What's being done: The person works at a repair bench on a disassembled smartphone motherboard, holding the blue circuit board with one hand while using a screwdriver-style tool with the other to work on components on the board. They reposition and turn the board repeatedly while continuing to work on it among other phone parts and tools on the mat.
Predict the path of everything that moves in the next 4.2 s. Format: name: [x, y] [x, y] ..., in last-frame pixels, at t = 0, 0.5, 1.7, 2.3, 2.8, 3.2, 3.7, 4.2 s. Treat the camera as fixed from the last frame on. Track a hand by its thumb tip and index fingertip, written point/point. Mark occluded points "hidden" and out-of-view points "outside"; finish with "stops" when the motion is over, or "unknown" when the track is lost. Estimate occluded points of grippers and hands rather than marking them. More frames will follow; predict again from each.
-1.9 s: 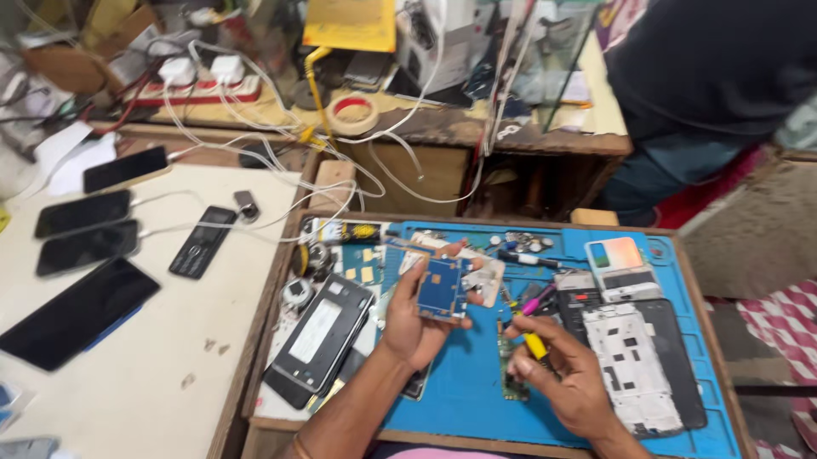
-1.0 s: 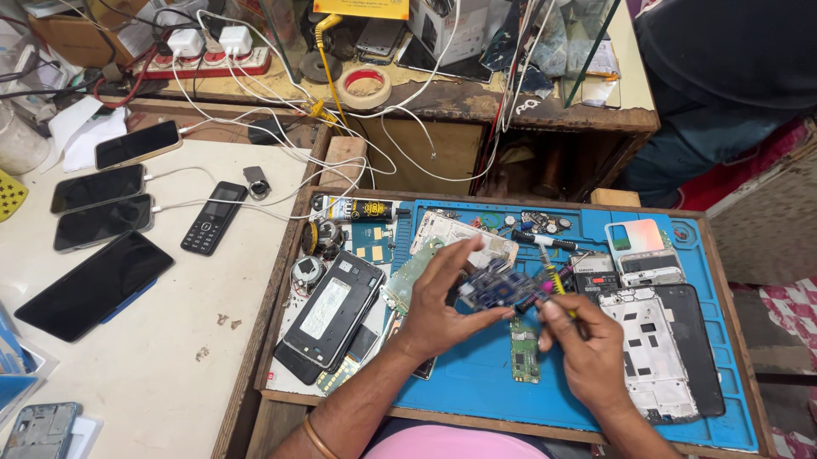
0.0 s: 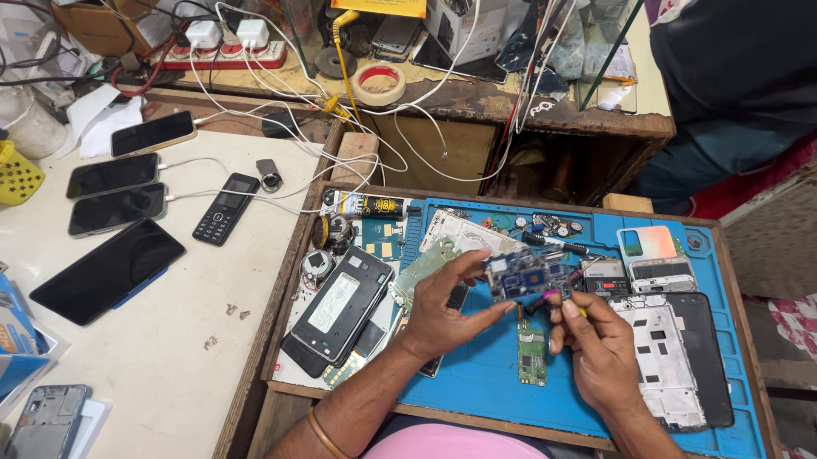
blue circuit board: [527, 273] [519, 277] [506, 271] [504, 273] [508, 276] stops
yellow-handled screwdriver tool: [577, 305] [573, 306] hidden hidden hidden hidden hidden [559, 291]
left hand: [509, 309]/[487, 250] [504, 312]/[485, 255] [500, 308]/[479, 245] [498, 305]/[477, 244] [498, 308]/[471, 252] [498, 310]/[470, 255] [502, 313]/[476, 250] [466, 265]/[476, 249]
right hand: [572, 308]/[553, 299] [568, 311]/[548, 300] [558, 303]/[536, 297] [551, 307]/[529, 310] [559, 308]/[537, 312] [561, 310]/[540, 313] [562, 312]/[541, 317] [563, 309]/[545, 312]

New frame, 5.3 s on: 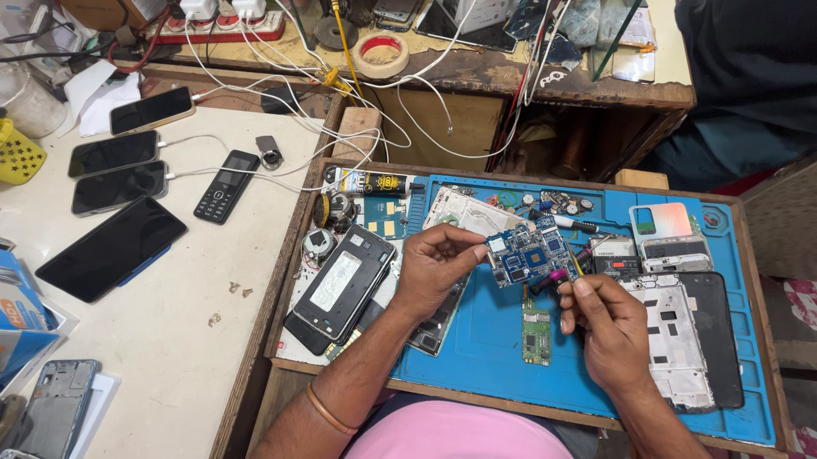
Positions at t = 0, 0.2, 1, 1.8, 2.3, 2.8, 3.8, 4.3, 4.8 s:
blue circuit board: [529, 254] [532, 255] [520, 260] [517, 263] [521, 253] [515, 254] [514, 260] [512, 261] [507, 262]
yellow-handled screwdriver tool: [577, 268] [580, 272] [576, 304] [572, 308] hidden hidden hidden hidden hidden
left hand: [481, 253]/[481, 242] [483, 258]/[483, 240] [473, 247]/[477, 235] [471, 250]/[472, 239] [500, 279]/[485, 218] [507, 295]/[491, 226] [508, 306]/[493, 234] [507, 303]/[489, 235] [504, 299]/[487, 237]
right hand: [583, 287]/[564, 292] [587, 285]/[567, 289] [562, 304]/[547, 307] [558, 306]/[545, 315] [560, 295]/[544, 305] [557, 295]/[540, 305] [564, 292]/[544, 305] [559, 294]/[542, 308] [548, 295]/[537, 312]

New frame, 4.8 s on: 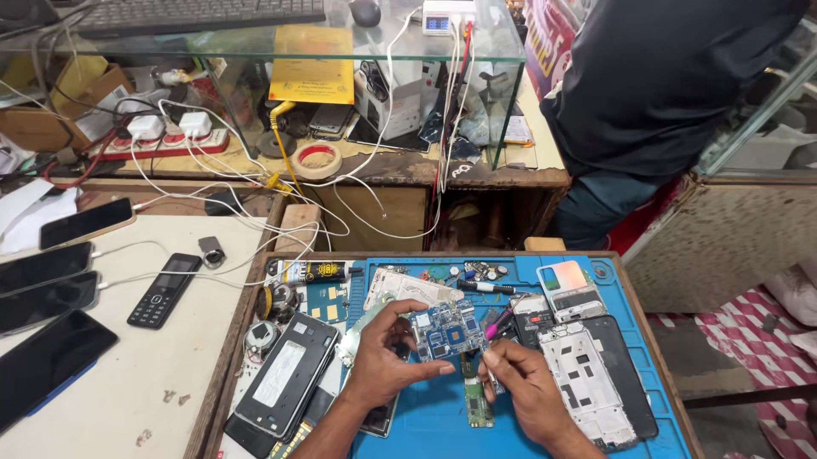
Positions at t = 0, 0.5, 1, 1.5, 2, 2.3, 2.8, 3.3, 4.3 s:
blue circuit board: [448, 331] [454, 329] [453, 332] [452, 333] [454, 334] [441, 319] [388, 308] [333, 276] [333, 276]
yellow-handled screwdriver tool: hidden hidden hidden hidden hidden [501, 338] [493, 349] [517, 333] [516, 339]
left hand: [449, 368]/[427, 310] [452, 368]/[426, 306] [455, 374]/[426, 313] [456, 376]/[432, 312] [457, 372]/[432, 314] [442, 349]/[415, 296] [358, 299]/[378, 278] [315, 292]/[372, 285] [322, 296]/[368, 291]
right hand: [490, 358]/[484, 376] [493, 357]/[488, 378] [495, 356]/[491, 376] [496, 356]/[490, 376] [495, 356]/[491, 376] [499, 351]/[486, 360] [498, 375]/[483, 369] [532, 331]/[506, 327] [553, 323]/[505, 332]

